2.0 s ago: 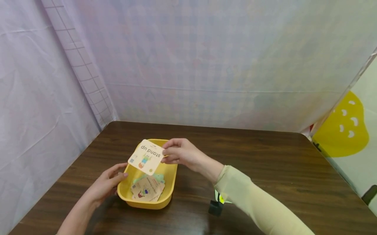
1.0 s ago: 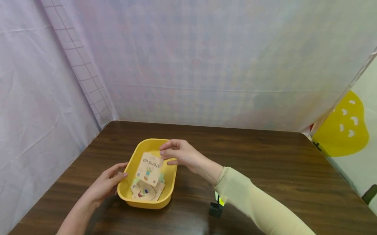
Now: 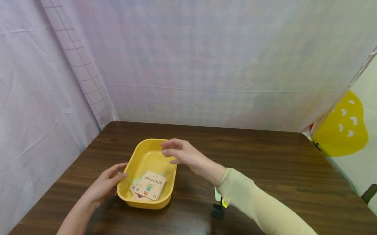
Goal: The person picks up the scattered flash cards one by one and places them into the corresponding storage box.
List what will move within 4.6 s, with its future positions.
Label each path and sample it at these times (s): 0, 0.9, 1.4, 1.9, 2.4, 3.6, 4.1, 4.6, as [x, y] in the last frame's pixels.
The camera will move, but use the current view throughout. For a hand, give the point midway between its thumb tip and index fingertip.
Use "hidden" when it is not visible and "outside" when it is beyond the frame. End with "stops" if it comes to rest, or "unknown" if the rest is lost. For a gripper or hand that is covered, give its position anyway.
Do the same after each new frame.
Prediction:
right hand: [168, 148] [178, 149] [184, 152] [190, 156] [197, 161] [218, 178] [223, 181] [230, 186]

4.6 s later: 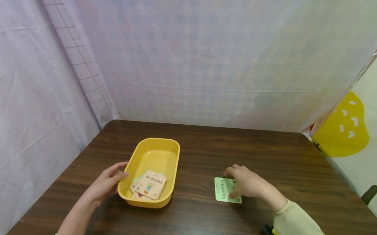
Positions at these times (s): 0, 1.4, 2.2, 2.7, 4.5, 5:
right hand: [230, 186] [235, 186] [235, 187] [235, 187] [237, 179] [238, 176]

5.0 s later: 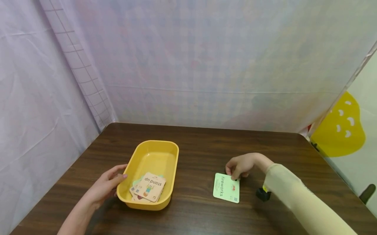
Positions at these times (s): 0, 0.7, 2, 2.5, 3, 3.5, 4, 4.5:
green "fireworks" flash card: [226, 187] [223, 180] [215, 133] [217, 125] [211, 124] [196, 123] [183, 125] [169, 140]
right hand: [237, 177] [235, 171] [230, 136] [232, 130] [226, 128] [212, 126] [200, 127] [188, 137]

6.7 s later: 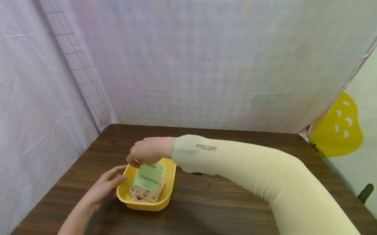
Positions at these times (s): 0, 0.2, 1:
green "fireworks" flash card: hidden [149, 178] [155, 186]

